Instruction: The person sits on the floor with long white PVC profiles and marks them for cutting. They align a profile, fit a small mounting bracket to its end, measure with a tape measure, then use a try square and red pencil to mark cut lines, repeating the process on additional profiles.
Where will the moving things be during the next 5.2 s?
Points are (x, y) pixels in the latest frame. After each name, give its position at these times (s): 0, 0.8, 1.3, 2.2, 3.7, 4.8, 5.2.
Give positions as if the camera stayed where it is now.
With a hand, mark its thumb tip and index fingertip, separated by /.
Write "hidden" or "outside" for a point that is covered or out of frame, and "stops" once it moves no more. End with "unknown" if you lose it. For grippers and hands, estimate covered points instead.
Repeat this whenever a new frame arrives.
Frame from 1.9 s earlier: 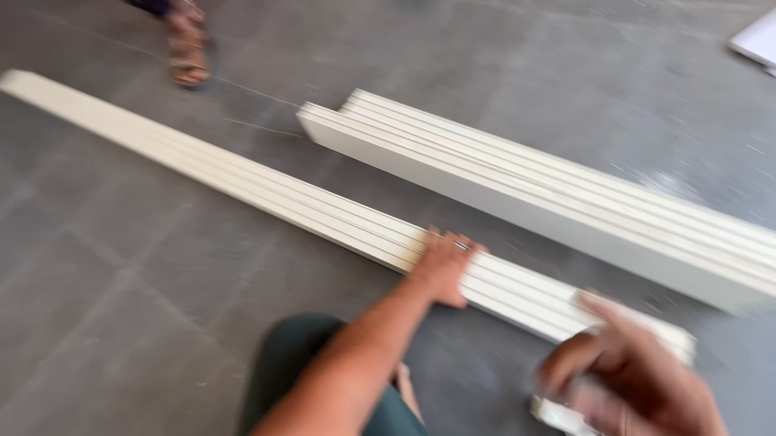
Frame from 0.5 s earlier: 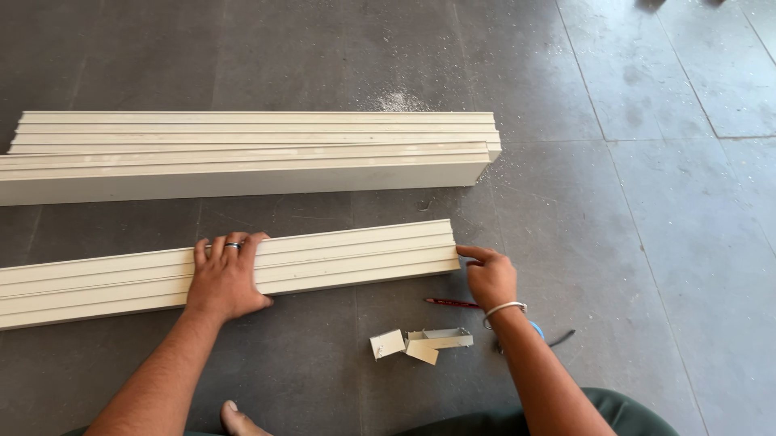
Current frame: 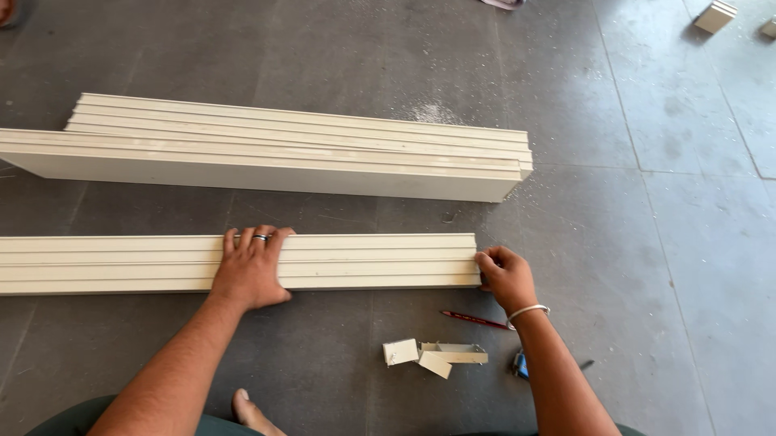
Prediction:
long white PVC profile: (236, 277) (261, 277) (247, 277) stops
long white PVC profile: (236, 249) (263, 249) (248, 250) stops
white rectangular frame bracket: (455, 354) (455, 354) (455, 354) (455, 354) (460, 338) (428, 332) (426, 329)
small square metal bracket: (435, 365) (435, 365) (435, 365) (435, 365) (436, 347) (422, 317) (424, 315)
left hand: (282, 300)/(287, 231) (281, 302)/(282, 232) (281, 302)/(286, 233) (281, 303)/(286, 233) (304, 300)/(306, 221) (443, 335)/(422, 306) (446, 330)/(415, 309)
right hand: (479, 254)/(477, 261) (465, 240)/(464, 235) (481, 234)/(474, 236) (489, 242)/(484, 238) (482, 342)/(475, 326) (451, 317)/(450, 306) (451, 310)/(453, 310)

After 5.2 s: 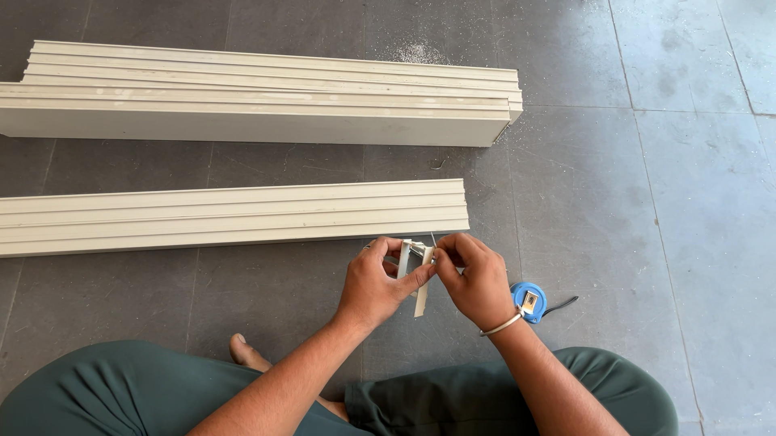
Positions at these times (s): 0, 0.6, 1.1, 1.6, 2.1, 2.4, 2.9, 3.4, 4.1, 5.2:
white rectangular frame bracket: (416, 272) (408, 265) (416, 282) (406, 266) (410, 268) (408, 269) (406, 278) (411, 283) (409, 281) (394, 253)
small square metal bracket: (413, 258) (408, 264) (408, 270) (402, 264) (404, 265) (403, 270) (402, 277) (406, 279) (416, 269) (407, 262)
left hand: (435, 272)/(405, 255) (409, 250)/(403, 241) (431, 279)/(414, 260) (418, 259)/(397, 246) (415, 254)/(399, 249) (414, 254)/(401, 247) (407, 250)/(402, 257) (416, 259)/(409, 260) (409, 246)/(407, 260) (387, 234)/(393, 227)
right hand: (440, 254)/(442, 254) (439, 271)/(433, 255) (457, 236)/(460, 233) (428, 271)/(426, 265) (426, 268)/(425, 262) (429, 264)/(427, 258) (429, 261)/(424, 260) (442, 254)/(438, 260) (448, 245)/(438, 252) (410, 290)/(415, 246)

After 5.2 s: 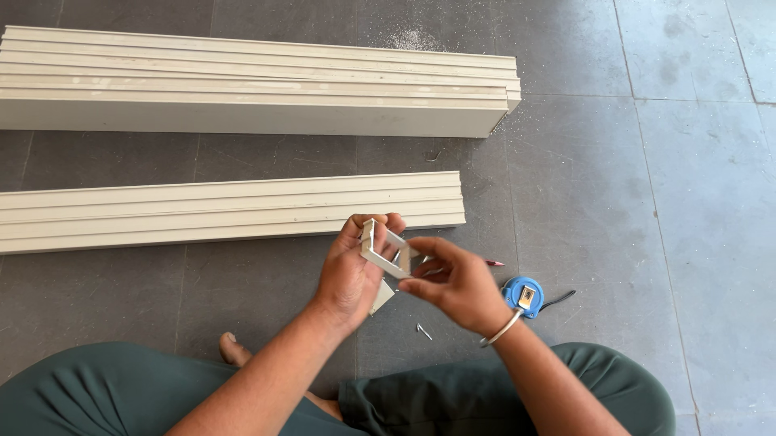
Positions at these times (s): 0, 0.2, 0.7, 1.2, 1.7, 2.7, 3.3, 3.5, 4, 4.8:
long white PVC profile: (233, 225) (233, 225) (233, 225) (233, 225) (253, 233) (264, 241) stops
white rectangular frame bracket: (388, 248) (425, 243) (416, 213) (409, 220) (419, 221) (428, 229) stops
red pencil: (491, 263) (491, 263) (491, 263) (491, 263) (491, 263) (491, 263) (491, 263) (469, 255) (465, 256) (449, 263)
left hand: (381, 229)/(386, 221) (409, 272)/(408, 227) (416, 236)/(395, 201) (403, 245)/(395, 205) (414, 247)/(405, 207) (420, 251)/(411, 213) stops
right hand: (404, 287)/(409, 241) (441, 269)/(440, 223) (464, 226)/(471, 207) (457, 234)/(460, 224) (456, 235)/(457, 228) (487, 247)/(487, 237) (474, 261)/(475, 247) (474, 261)/(475, 247) (475, 260)/(476, 246) (471, 270)/(470, 267)

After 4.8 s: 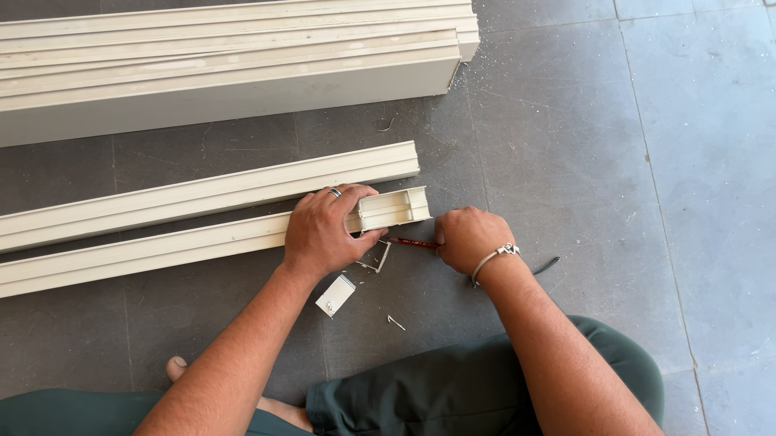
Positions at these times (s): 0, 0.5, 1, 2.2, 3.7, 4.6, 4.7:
white rectangular frame bracket: (392, 208) (397, 210) (398, 209) (398, 211) (398, 209) (411, 208) (411, 207)
red pencil: (418, 243) (490, 283) (453, 290) (423, 219) (406, 229) (371, 250) (366, 250)
left hand: (382, 233)/(370, 194) (387, 233)/(374, 196) (390, 233)/(376, 195) (391, 236)/(379, 194) (392, 241)/(377, 196) (400, 231)/(386, 191) (400, 226)/(385, 190)
right hand: (446, 247)/(446, 242) (503, 233)/(500, 209) (453, 288)/(475, 289) (412, 219)/(408, 208) (392, 230)/(390, 220) (369, 250)/(372, 245) (363, 248)/(366, 243)

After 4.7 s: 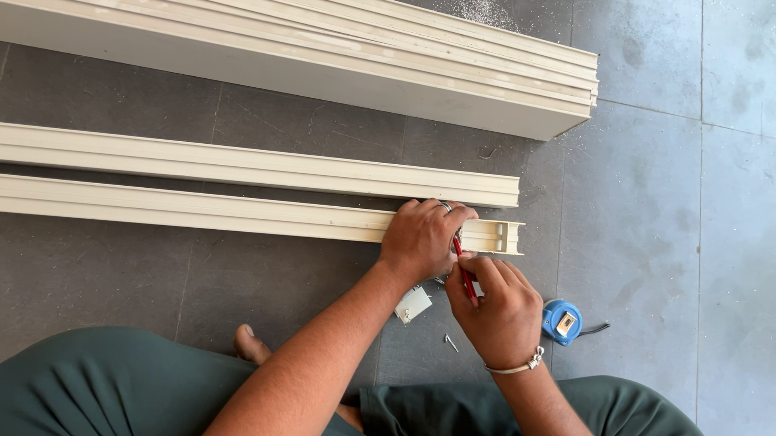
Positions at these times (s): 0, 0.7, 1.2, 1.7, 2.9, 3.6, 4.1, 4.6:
white rectangular frame bracket: (490, 236) (489, 237) (489, 238) (488, 237) (487, 236) (477, 236) (475, 165) (470, 188)
red pencil: (466, 270) (453, 270) (452, 268) (454, 267) (457, 271) (653, 244) (639, 227) (624, 225)
left hand: (473, 251)/(469, 213) (468, 243)/(467, 213) (466, 240)/(467, 212) (461, 233)/(467, 211) (467, 246)/(463, 215) (462, 256)/(462, 215) (469, 204)/(457, 158) (458, 212)/(452, 171)
right hand: (456, 266)/(465, 263) (443, 262)/(455, 268) (444, 260)/(453, 266) (444, 258)/(454, 264) (447, 264)/(457, 272) (639, 235)/(639, 232) (631, 224)/(629, 219) (615, 222)/(615, 218)

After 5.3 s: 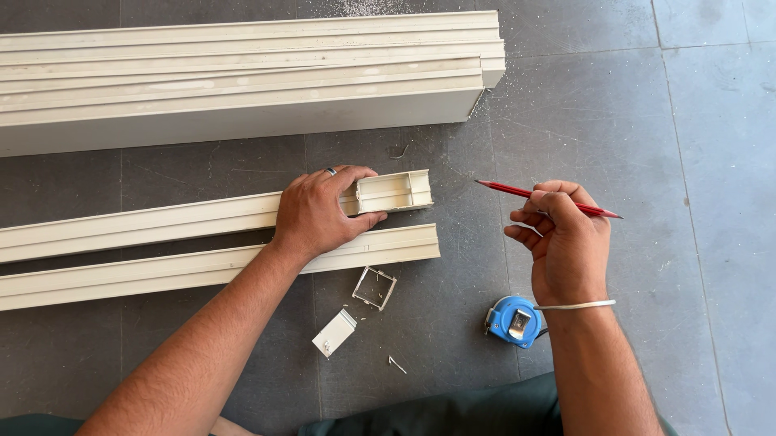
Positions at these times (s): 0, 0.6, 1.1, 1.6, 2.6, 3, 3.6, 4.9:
white rectangular frame bracket: (392, 191) (391, 192) (390, 192) (395, 192) (398, 190) (399, 190) (408, 191) (409, 192)
red pencil: (549, 199) (543, 198) (535, 194) (495, 192) (394, 213) (396, 215) (395, 226) (363, 227)
left hand: (384, 221)/(369, 179) (383, 220)/(368, 177) (382, 221)/(368, 177) (386, 221)/(373, 177) (391, 223)/(377, 178) (390, 222)/(377, 179) (397, 219)/(385, 175) (400, 218)/(385, 177)
right hand: (541, 198)/(539, 191) (537, 197)/(534, 190) (537, 191)/(527, 184) (481, 191)/(479, 183) (386, 212)/(383, 203) (386, 213)/(385, 204) (388, 226)/(390, 216) (361, 234)/(359, 225)

